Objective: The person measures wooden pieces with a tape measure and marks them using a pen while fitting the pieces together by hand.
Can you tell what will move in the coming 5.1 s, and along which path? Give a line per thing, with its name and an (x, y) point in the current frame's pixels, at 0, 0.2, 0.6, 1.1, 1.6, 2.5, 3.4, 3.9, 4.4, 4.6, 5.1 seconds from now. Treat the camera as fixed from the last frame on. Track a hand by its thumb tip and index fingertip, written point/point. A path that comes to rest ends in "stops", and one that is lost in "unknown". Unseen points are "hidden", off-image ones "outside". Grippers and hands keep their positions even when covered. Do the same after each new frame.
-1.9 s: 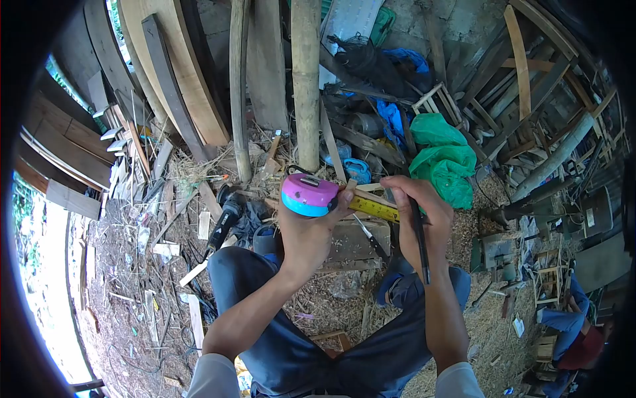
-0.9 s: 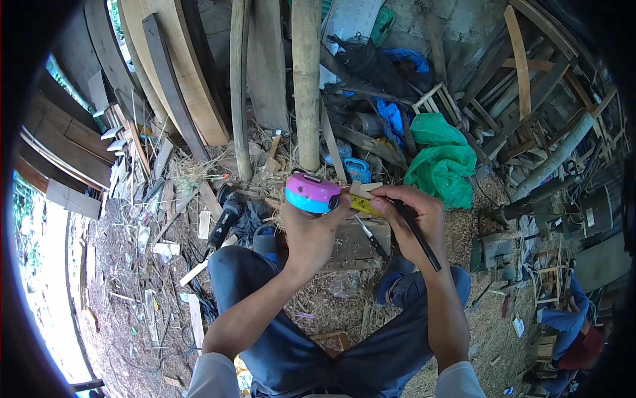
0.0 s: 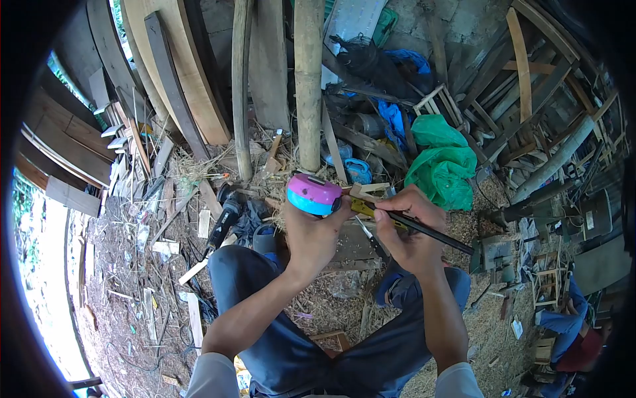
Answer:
pink and blue tape measure: (314, 195) (316, 196) (317, 196) (317, 196) (317, 195) (303, 186) (304, 185) (323, 196) (351, 210) (348, 237) (339, 242)
black pen: (422, 229) (417, 226) (414, 226) (414, 225) (415, 225) (446, 205) (449, 207) (456, 210) (464, 220) (460, 222) (450, 222)
pale curved wooden handle piece: (368, 196) (366, 197) (366, 197) (367, 196) (366, 195) (371, 191) (378, 185) (396, 183) (408, 195) (406, 203) (395, 212)
left hand: (346, 198)/(340, 190) (350, 202)/(331, 190) (351, 204)/(332, 189) (351, 203)/(333, 189) (350, 202)/(333, 187) (338, 189)/(330, 179) (336, 186)/(330, 173) (347, 205)/(342, 194) (375, 219)/(360, 206) (353, 253)/(348, 224) (335, 257)/(341, 229)
right hand: (378, 215)/(383, 207) (375, 211)/(379, 202) (374, 212)/(377, 202) (374, 211)/(378, 201) (375, 210)/(379, 201) (409, 196)/(404, 186) (416, 190)/(411, 182) (429, 191)/(425, 182) (441, 202)/(436, 194) (437, 207)/(432, 200) (426, 209)/(420, 203)

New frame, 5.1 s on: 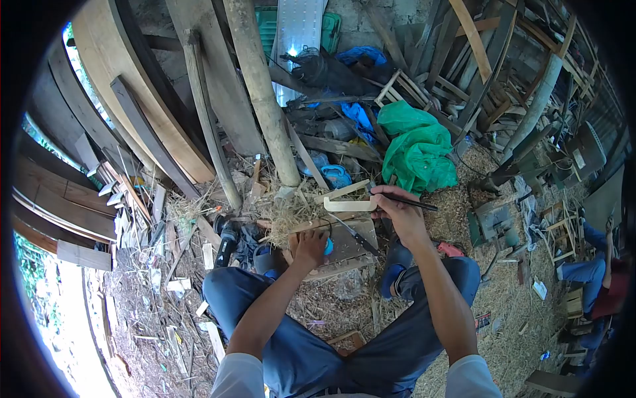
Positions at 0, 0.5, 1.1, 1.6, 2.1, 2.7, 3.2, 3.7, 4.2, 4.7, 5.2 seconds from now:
pink and blue tape measure: (326, 246) (328, 244) (357, 199) (361, 191) (351, 195) stops
black pen: (408, 202) (398, 202) (414, 208) (397, 191) (385, 183) (382, 170) (395, 183) (388, 181) (380, 181) (376, 203) (365, 212)
pale curved wooden handle piece: (350, 206) (354, 208) (387, 199) (373, 181) (355, 173) (309, 163) (330, 177) (323, 170) (334, 179) (327, 191) (321, 196)
left hand: (325, 260)/(324, 233) (329, 258)/(325, 232) (361, 211)/(356, 188) (362, 196)/(357, 181) (349, 187)/(352, 182) (304, 160)/(312, 158) (331, 190)/(331, 166) (318, 171)/(318, 153) (325, 185)/(323, 159) (329, 201)/(326, 179) (325, 209)/(320, 185)
right hand: (379, 196)/(374, 191) (379, 201)/(375, 197) (402, 206)/(401, 201) (386, 186)/(385, 182) (370, 179)/(370, 174) (356, 165)/(351, 159) (355, 179)/(357, 157) (358, 172)/(358, 150) (351, 177)/(354, 168) (338, 198)/(342, 190) (330, 208)/(332, 199)

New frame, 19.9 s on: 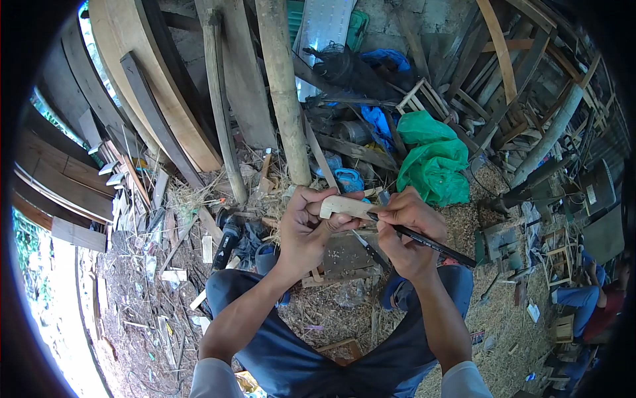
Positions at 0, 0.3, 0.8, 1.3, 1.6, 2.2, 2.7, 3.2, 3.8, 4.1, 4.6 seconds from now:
black pen: (422, 240) (422, 239) (429, 238) (427, 238) (426, 238) (427, 238) (428, 238) (439, 235) (431, 237) stops
right hand: (380, 224)/(388, 220) (380, 224)/(388, 219) (387, 222)/(395, 217) (384, 224)/(392, 218) (384, 223)/(392, 218) (384, 224)/(392, 217) (386, 222)/(394, 218) (395, 221)/(403, 218) (390, 220)/(399, 217) unknown

